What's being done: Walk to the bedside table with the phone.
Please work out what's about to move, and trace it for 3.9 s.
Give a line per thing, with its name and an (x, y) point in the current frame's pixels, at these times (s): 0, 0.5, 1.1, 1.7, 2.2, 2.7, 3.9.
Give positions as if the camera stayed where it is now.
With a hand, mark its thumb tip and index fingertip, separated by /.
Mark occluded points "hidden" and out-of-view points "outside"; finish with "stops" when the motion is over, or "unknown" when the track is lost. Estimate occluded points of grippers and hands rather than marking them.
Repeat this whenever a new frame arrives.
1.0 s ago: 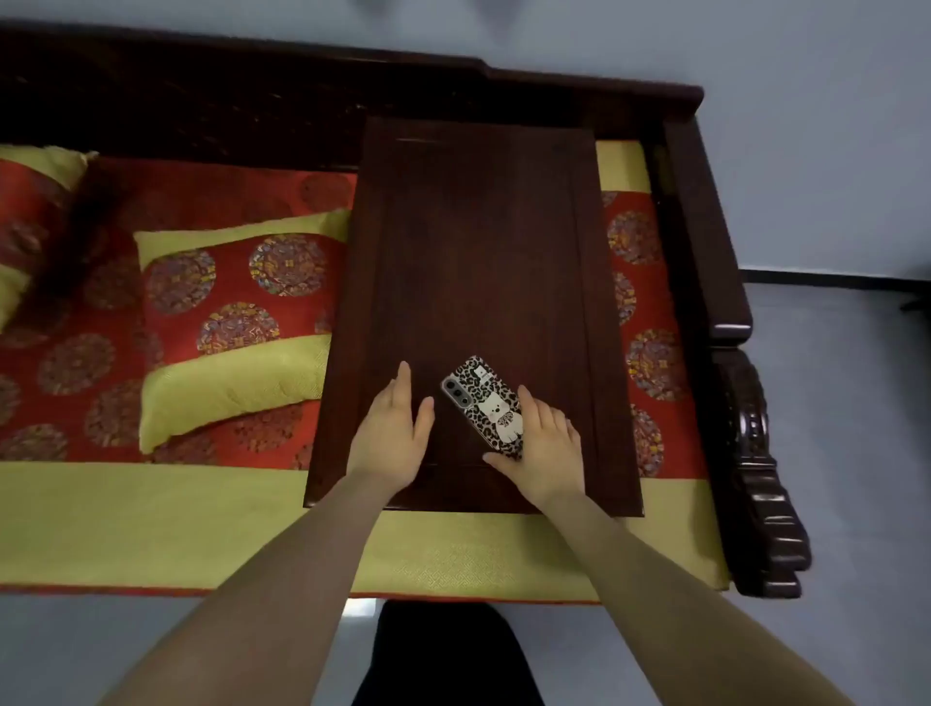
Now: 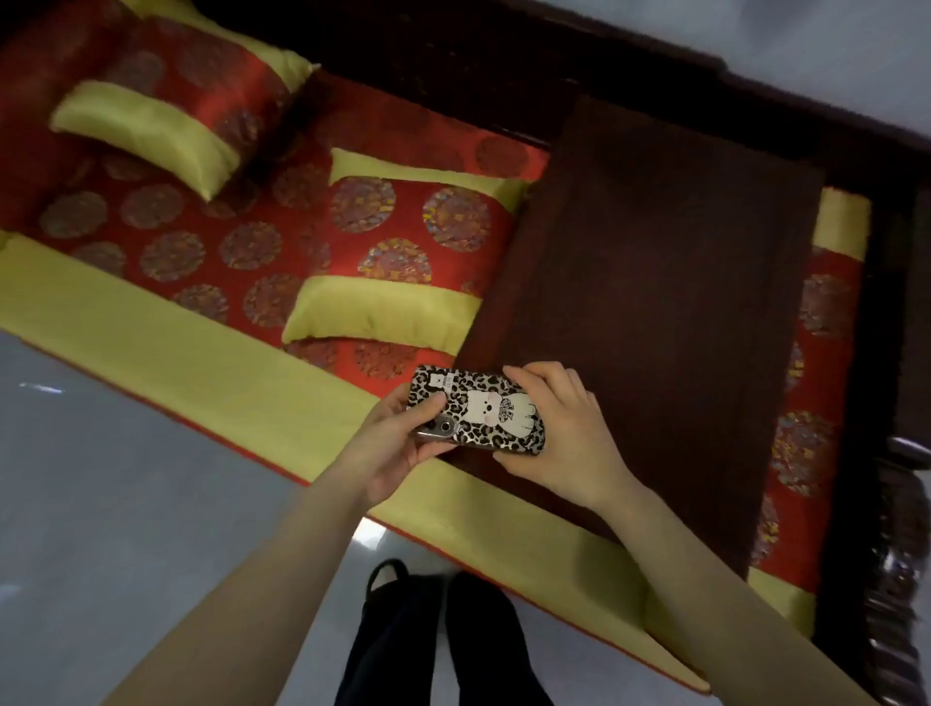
phone in leopard-print case: (477, 410) outside outside outside outside outside outside
left hand: (447, 403)/(450, 390) outside outside outside outside outside outside
right hand: (496, 459)/(505, 371) (33, 586)/outside outside outside outside outside outside

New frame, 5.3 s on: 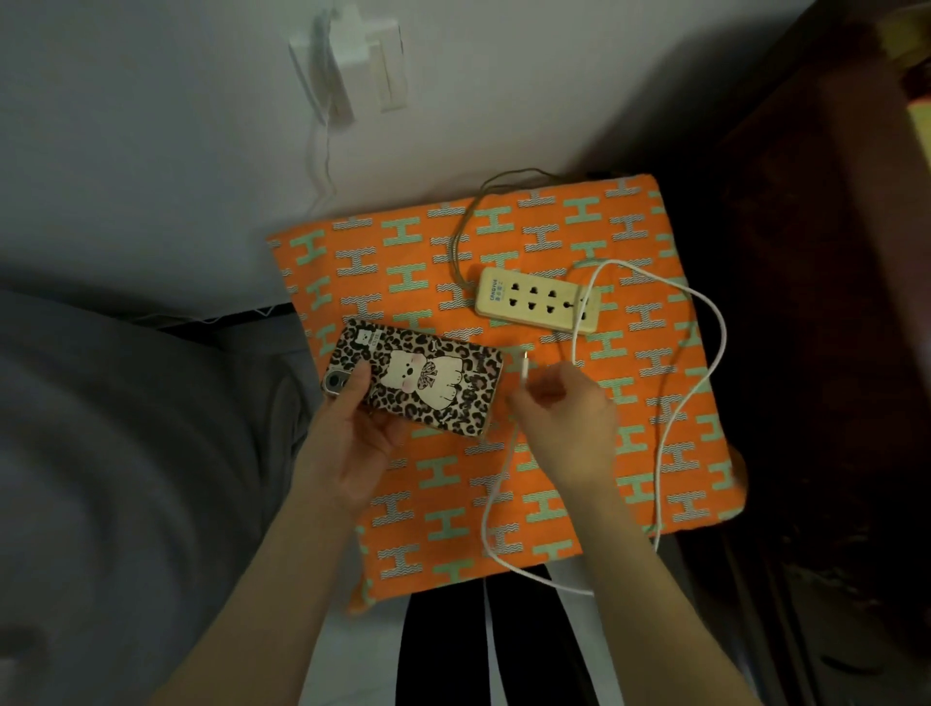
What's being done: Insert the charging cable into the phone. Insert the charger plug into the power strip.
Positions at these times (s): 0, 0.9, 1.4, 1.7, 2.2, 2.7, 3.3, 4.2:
phone in leopard-print case: (416, 377) (437, 380) (448, 381) (456, 387) (461, 388) (465, 404) stops
white charging cable: (659, 480) (695, 409) (698, 400) (691, 407) (660, 578) (684, 489) (693, 380) (672, 401)
white charger plug: (584, 411) (584, 411) (584, 411) (584, 411) (580, 421) (596, 285) (569, 268) (556, 282)
left hand: (371, 368)/(384, 356) (384, 362)/(412, 364) (401, 371)/(421, 346) (416, 375)/(422, 350) (463, 344)/(429, 329) (524, 324)/(525, 251) (524, 313)/(516, 266) (528, 315)/(517, 269)
right hand: (519, 387)/(525, 390) (544, 414)/(538, 387) (552, 417)/(546, 411) (554, 438)/(547, 421) (551, 414)/(588, 366) (585, 285)/(613, 245) (545, 271)/(580, 249) (576, 304)/(578, 247)

